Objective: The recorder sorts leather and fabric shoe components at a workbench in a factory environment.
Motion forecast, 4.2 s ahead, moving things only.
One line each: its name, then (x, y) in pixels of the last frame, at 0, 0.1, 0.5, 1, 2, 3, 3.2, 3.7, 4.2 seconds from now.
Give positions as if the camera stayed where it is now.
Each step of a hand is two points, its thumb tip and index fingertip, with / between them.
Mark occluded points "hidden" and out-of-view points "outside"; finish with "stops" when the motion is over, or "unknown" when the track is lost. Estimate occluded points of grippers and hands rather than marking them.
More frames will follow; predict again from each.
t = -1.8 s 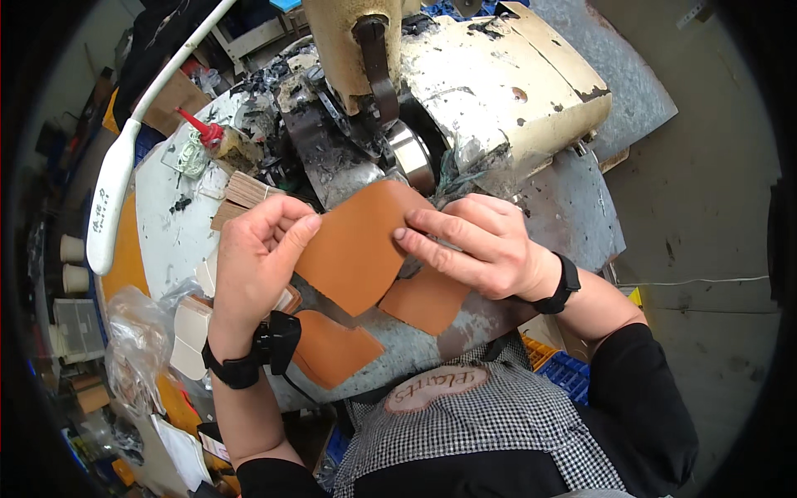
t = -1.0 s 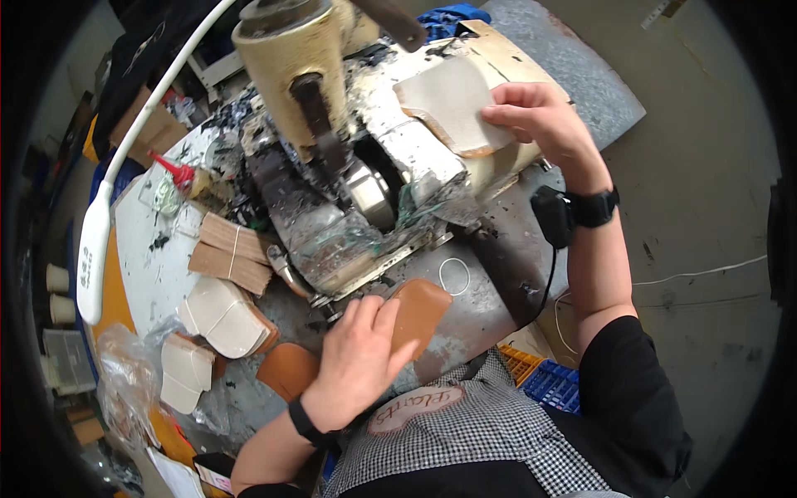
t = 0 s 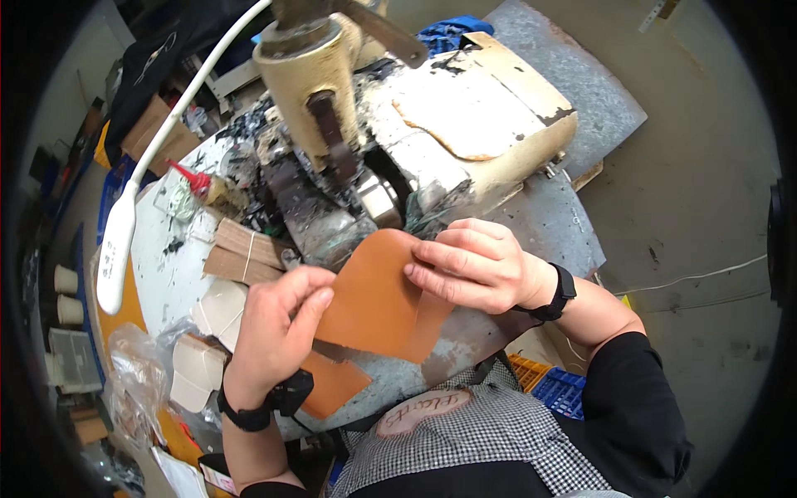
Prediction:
brown leather piece with white backing: (371, 294) (359, 287) (351, 258) (445, 103) (447, 117) (447, 117) (447, 117) hidden hidden
brown leather piece with white backing: (426, 329) (426, 329) (426, 329) (426, 329) (359, 276) (386, 252) (471, 216) (451, 115) (438, 119)
brown leather piece with white backing: hidden hidden hidden hidden (410, 327) (410, 327) (410, 327) (416, 323) (379, 289)
left hand: (325, 291)/(328, 285) (313, 280)/(314, 281) (313, 229)/(308, 233) (408, 328)/(399, 308) (302, 264)/(328, 258) (348, 252)/(347, 262) (397, 277)/(385, 270) (392, 351)/(388, 324) (346, 307)/(350, 297)
right hand: (437, 273)/(418, 260) (428, 276)/(409, 259) (423, 251)/(402, 230) (490, 125)/(487, 124) (432, 254)/(413, 240) (438, 211)/(419, 199) (486, 162)/(479, 150) (491, 136)/(495, 137) (453, 238)/(438, 224)

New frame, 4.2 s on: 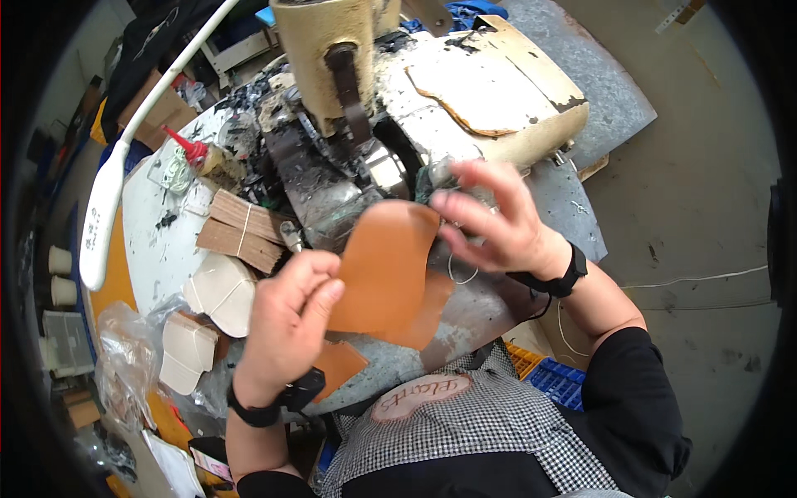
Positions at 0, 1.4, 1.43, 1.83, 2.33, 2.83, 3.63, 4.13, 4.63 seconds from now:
brown leather piece with white backing: (381, 269) (376, 224) (378, 223) (487, 118) (465, 89) stops
left hand: (344, 287)/(349, 277) (333, 190)/(323, 194) (338, 184)/(327, 188) (359, 231)/(347, 240) (387, 346)/(381, 307) (388, 347)/(383, 319) (385, 336)/(393, 318) (384, 333)/(394, 312) (382, 332)/(389, 310)
right hand: (459, 218)/(446, 201) (442, 208)/(429, 197) (446, 203)/(433, 191) (521, 98)/(512, 86) (384, 195)/(404, 178) (381, 204)/(383, 179) (443, 223)/(440, 196) (366, 146)/(369, 119) (355, 154)/(355, 140)

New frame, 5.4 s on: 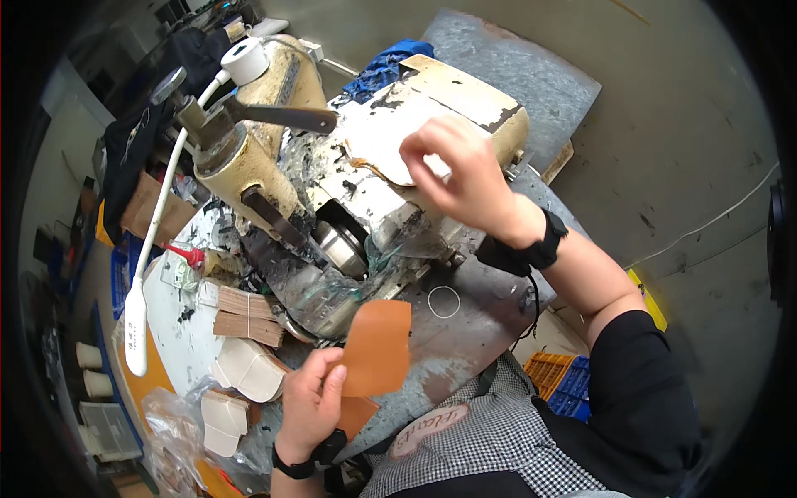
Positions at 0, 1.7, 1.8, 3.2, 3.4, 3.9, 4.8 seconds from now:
brown leather piece with white backing: (375, 350) (405, 152) (404, 153) (492, 287) stops
left hand: (340, 368)/(340, 356) (375, 310)/(373, 306) (378, 309)/(375, 305) (404, 180)/(406, 161) (452, 264)/(460, 231) (285, 362)/(255, 321) (254, 349)/(220, 319)
right hand: (414, 164)/(413, 157) (441, 178)/(438, 179) (442, 178)/(440, 180) (521, 255)/(525, 241) (540, 151)/(542, 154) (529, 157)/(525, 173) (477, 217)/(476, 214)

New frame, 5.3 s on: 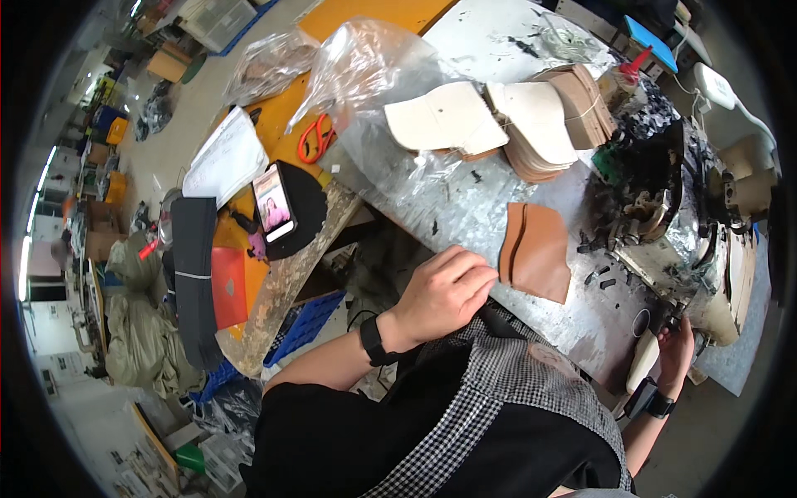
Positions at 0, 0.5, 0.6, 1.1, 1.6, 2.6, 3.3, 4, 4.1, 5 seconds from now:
left hand: (488, 285)/(493, 277) (442, 286)/(442, 280) (442, 279)/(443, 273) (621, 209)/(623, 197) (628, 179)/(645, 180) (623, 192)/(627, 192) (636, 198)/(639, 198) (649, 221)/(656, 218) (650, 215)/(656, 211) (645, 213)/(654, 215)
right hand: (686, 314)/(677, 313) (689, 314)/(683, 313) (692, 316)/(686, 316) (680, 328)/(679, 327) (671, 337)/(675, 326) (671, 332)/(678, 316) (672, 332)/(681, 316) (673, 332)/(678, 320) (673, 332)/(678, 320) (669, 334)/(673, 330)

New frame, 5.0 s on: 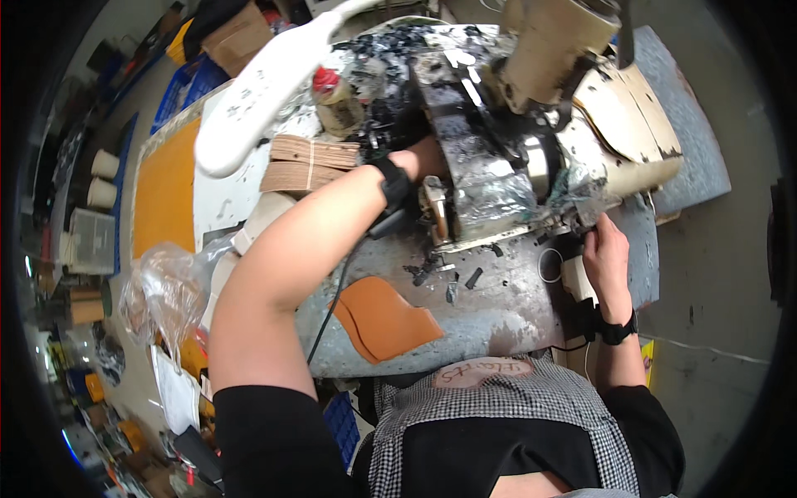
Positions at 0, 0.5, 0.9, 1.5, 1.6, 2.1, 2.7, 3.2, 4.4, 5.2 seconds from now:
left hand: (466, 169)/(480, 156) (424, 169)/(433, 168) (408, 155)/(411, 160) (353, 129)/(357, 136) (340, 104)/(349, 108) (385, 156)/(382, 162) (409, 222)/(431, 156) (400, 221)/(403, 207) (359, 184)/(364, 153) (351, 317)/(351, 303)
right hand: (595, 233)/(596, 225) (582, 233)/(580, 215) (578, 235)/(582, 215) (575, 235)/(584, 214) (574, 235)/(583, 214) (574, 236)/(584, 215) (597, 222)/(586, 221) (597, 221)/(586, 225) (595, 220)/(594, 225) (568, 239)/(582, 223)

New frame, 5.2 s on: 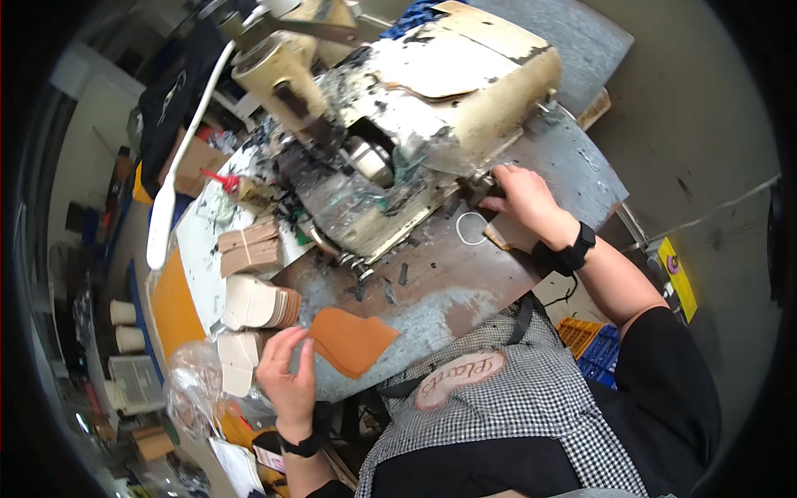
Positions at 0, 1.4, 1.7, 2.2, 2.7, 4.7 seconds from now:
left hand: (308, 343)/(303, 332) (343, 353)/(344, 376) stops
right hand: (490, 196)/(496, 175) (523, 131)/(522, 128) (519, 155)/(509, 133) (529, 138)/(529, 133) (522, 132)/(510, 136) (510, 147)/(506, 159)

